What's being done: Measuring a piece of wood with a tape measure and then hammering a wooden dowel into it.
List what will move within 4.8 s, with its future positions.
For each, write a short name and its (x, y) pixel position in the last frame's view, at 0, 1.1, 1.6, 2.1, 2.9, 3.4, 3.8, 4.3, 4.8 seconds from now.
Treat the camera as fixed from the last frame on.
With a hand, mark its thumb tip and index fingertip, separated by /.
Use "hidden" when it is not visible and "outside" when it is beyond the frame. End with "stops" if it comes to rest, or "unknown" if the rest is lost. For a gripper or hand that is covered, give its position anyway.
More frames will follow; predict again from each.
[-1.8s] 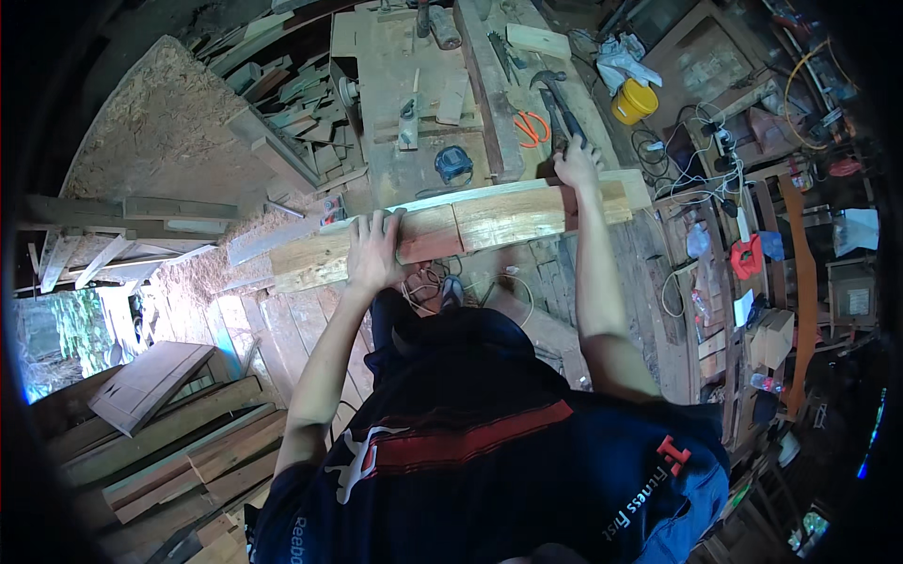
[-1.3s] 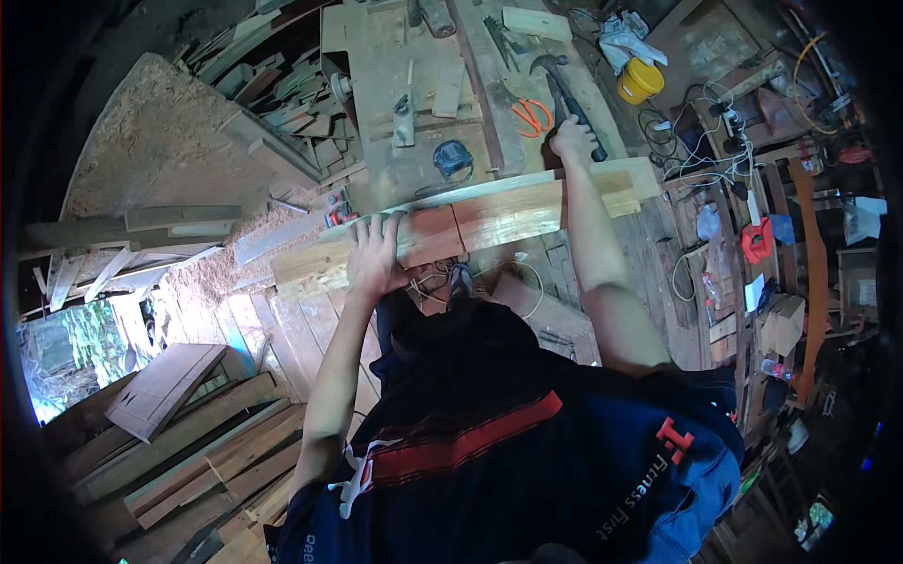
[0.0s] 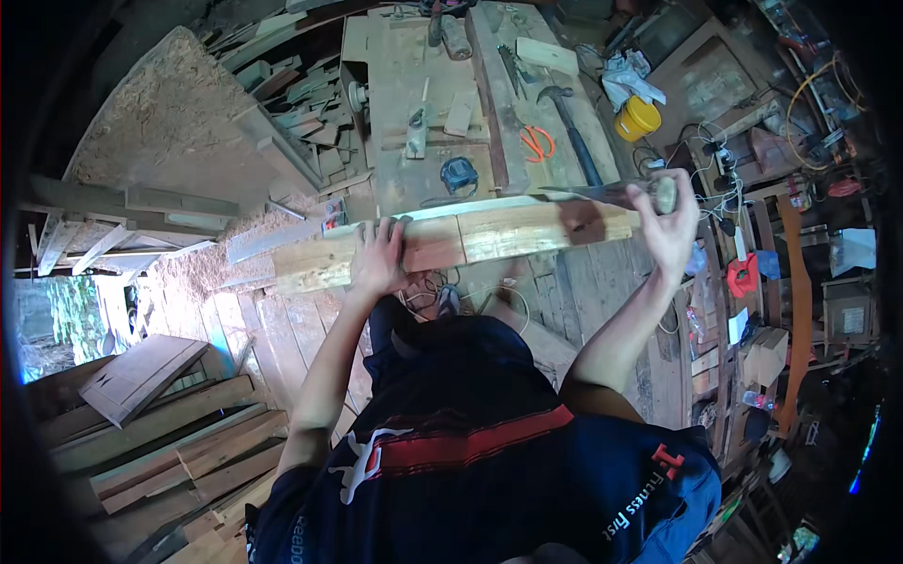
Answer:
wooden-handled chisel: (621, 195) (509, 238) (500, 236) (508, 217) (498, 194) (508, 205) (500, 195) (498, 207) (501, 207)
claw hammer: (574, 134) (574, 134) (574, 134) (574, 134) (574, 134) (574, 134) (560, 125) (564, 122) (619, 149)
left hand: (421, 274)/(402, 218) (418, 274)/(402, 216) (416, 275)/(400, 217) (415, 270)/(403, 214) (478, 220)/(470, 177) (535, 216)/(521, 191) (530, 210)/(514, 187) (523, 220)/(504, 199) (522, 214)/(504, 195)
right hand: (633, 186)/(653, 182) (512, 257)/(511, 213) (502, 253)/(498, 209) (480, 222)/(495, 195) (480, 201)/(492, 178) (561, 155)/(566, 139) (576, 171)/(586, 165) (576, 150)/(584, 152) (594, 183)/(595, 195)

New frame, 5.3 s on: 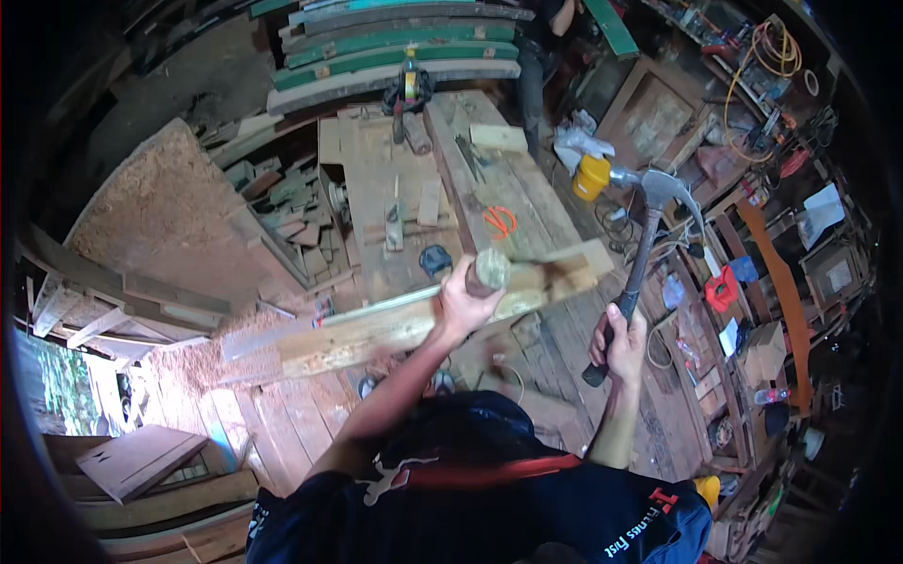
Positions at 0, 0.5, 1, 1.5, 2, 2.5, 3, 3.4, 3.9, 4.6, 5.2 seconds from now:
wooden-handled chisel: (485, 275) (489, 265) (489, 269) (492, 270) (492, 278) (481, 265) (457, 254) (450, 259) (425, 257) (408, 270) (392, 285)
claw hammer: (641, 262) (630, 298) (682, 285) (599, 298) (567, 320) (598, 291) (550, 316) (537, 314) stops
left hand: (500, 285)/(482, 263) (504, 276)/(490, 255) (507, 279)/(486, 258) (511, 280)/(486, 257) (514, 287)/(491, 260) (500, 273)/(482, 253) (484, 260)/(472, 245) (479, 267)/(466, 250) (458, 265)/(442, 254) (439, 273)/(421, 266) (422, 287)/(409, 273)
right hand: (611, 304)/(608, 319) (603, 361)/(606, 368) (650, 341)/(635, 352) (613, 352)/(614, 367) (589, 373)/(596, 392) (603, 327)/(597, 350) (546, 337)/(546, 355) (531, 335)/(532, 353) stops

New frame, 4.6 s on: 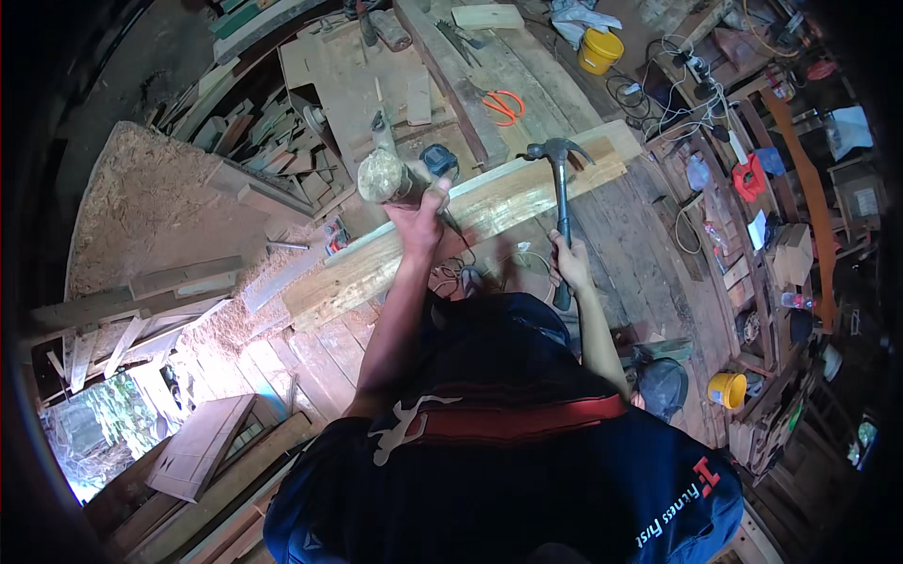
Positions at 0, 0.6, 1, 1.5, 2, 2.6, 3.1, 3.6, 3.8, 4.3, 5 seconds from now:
wooden-handled chisel: (405, 186) (389, 207) (383, 212) (371, 223) (360, 240) (387, 201) (348, 201) (363, 201) (402, 180) (435, 183) (438, 179)
claw hammer: (562, 211) (562, 211) (562, 210) (561, 209) (562, 209) (561, 210) (561, 209) (553, 214) (547, 216) (541, 219) (538, 218)
left hand: (442, 183)/(420, 178) (426, 203)/(407, 189) (416, 202)/(403, 195) (394, 218)/(381, 209) (377, 231)/(369, 228) (425, 186)/(408, 187) (383, 179)/(367, 182) (396, 193)/(387, 194) (430, 204)/(420, 191) (453, 208)/(427, 184) (457, 201)/(428, 184)
right hand: (554, 230)/(557, 250) (554, 231)/(556, 250) (554, 229)/(557, 249) (552, 230)/(556, 249) (553, 229)/(557, 247) (554, 228)/(557, 248) (556, 229)/(558, 247) (550, 239)/(552, 256) (545, 241)/(549, 259) (537, 241)/(543, 261) (535, 241)/(541, 260)

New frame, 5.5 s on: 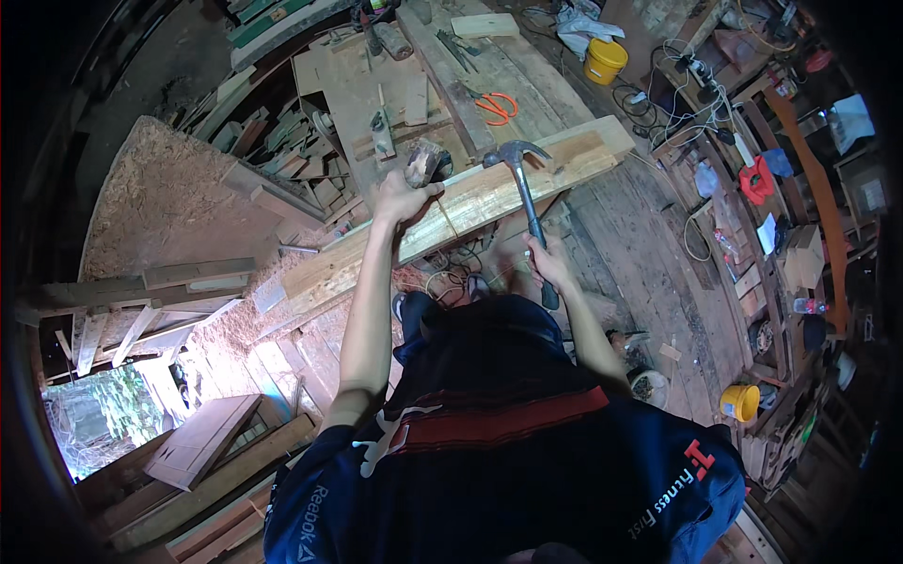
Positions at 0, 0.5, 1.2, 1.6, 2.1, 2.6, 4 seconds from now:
wooden-handled chisel: (419, 168) (421, 171) (424, 161) (413, 174) (376, 159) (392, 173) (394, 189)
left hand: (439, 187)/(417, 190) (439, 189)/(420, 193) (443, 181)/(428, 184) (438, 178)/(421, 170) (412, 147)/(397, 147) (424, 163)/(414, 164) (431, 177)/(417, 177)

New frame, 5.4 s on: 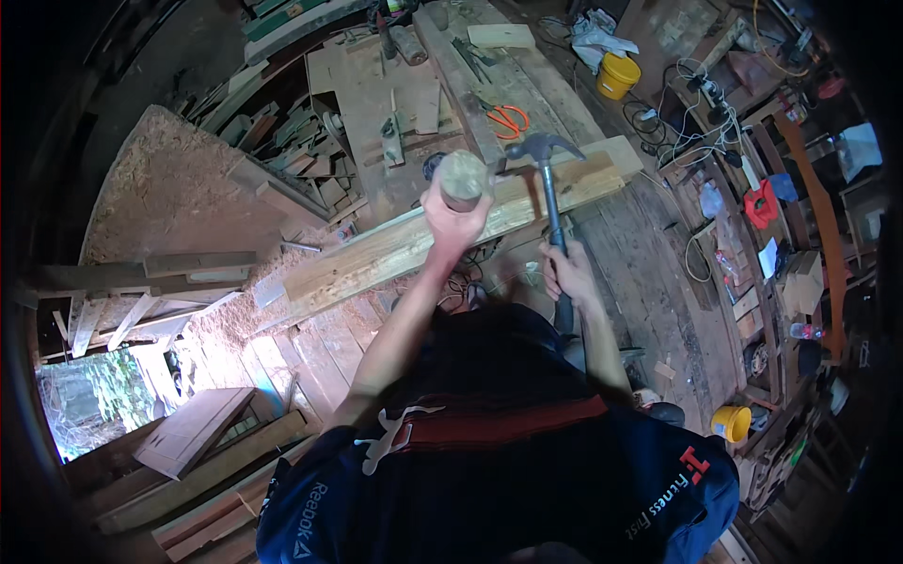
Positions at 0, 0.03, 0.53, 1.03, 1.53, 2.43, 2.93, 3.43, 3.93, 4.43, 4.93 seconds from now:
wooden-handled chisel: (460, 188) (465, 194) (484, 183) (488, 179) (491, 181) (484, 176) (448, 158) (375, 139) (386, 219) (407, 234) (457, 199)
claw hammer: (553, 217) (559, 211) (648, 185) (750, 166) (794, 160) (633, 188) (569, 217) (544, 225) (534, 228) (533, 226) (580, 210)
left hand: (490, 182)/(466, 163) (497, 192)/(472, 171) (511, 195)/(478, 165) (513, 188)/(478, 163) (516, 188)/(480, 166) (508, 185)/(476, 160) (482, 165)/(469, 156) (408, 114)/(396, 126) (422, 206)/(408, 205) (447, 212)/(431, 214) (487, 198)/(464, 184)
right hand: (542, 245)/(548, 260) (550, 241)/(556, 258) (629, 243)/(624, 268) (693, 240)/(674, 274) (736, 229)/(695, 254) (633, 235)/(632, 276) (566, 234)/(567, 260) (540, 239)/(543, 263) (532, 238)/(535, 263) (530, 238)/(535, 266) (577, 234)/(571, 265)

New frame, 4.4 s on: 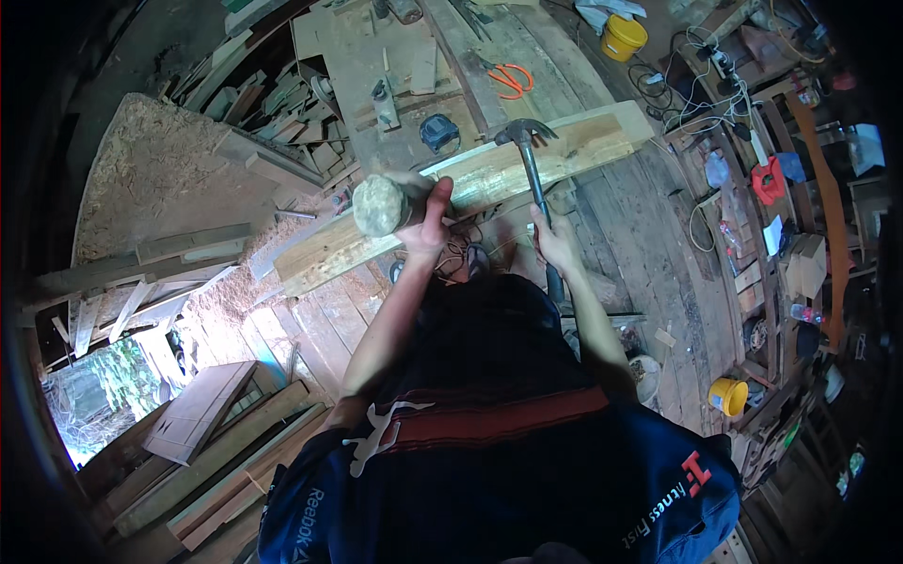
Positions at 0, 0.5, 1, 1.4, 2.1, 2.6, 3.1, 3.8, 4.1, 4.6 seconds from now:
wooden-handled chisel: (402, 207) (456, 167) (478, 155) (495, 157) (437, 154) (401, 149) (391, 160) (378, 171) (375, 171) (389, 130)
claw hammer: (538, 193) (592, 183) (609, 213) (743, 223) (575, 196) (567, 204) (568, 200) (569, 195) (568, 191) (557, 184)
left hand: (446, 183)/(428, 184) (489, 166)/(464, 151) (505, 164)/(480, 129) (520, 162)/(489, 144) (476, 156)/(458, 141) (442, 142)/(427, 153) (431, 157)/(412, 156) (414, 161)/(397, 168) (413, 160)/(393, 160) (443, 116)/(420, 129)
right hand: (535, 206)/(540, 235) (588, 208)/(580, 241) (614, 278)/(630, 307) (701, 288)/(670, 308) (575, 210)/(575, 241) (566, 218)/(565, 245) unknown

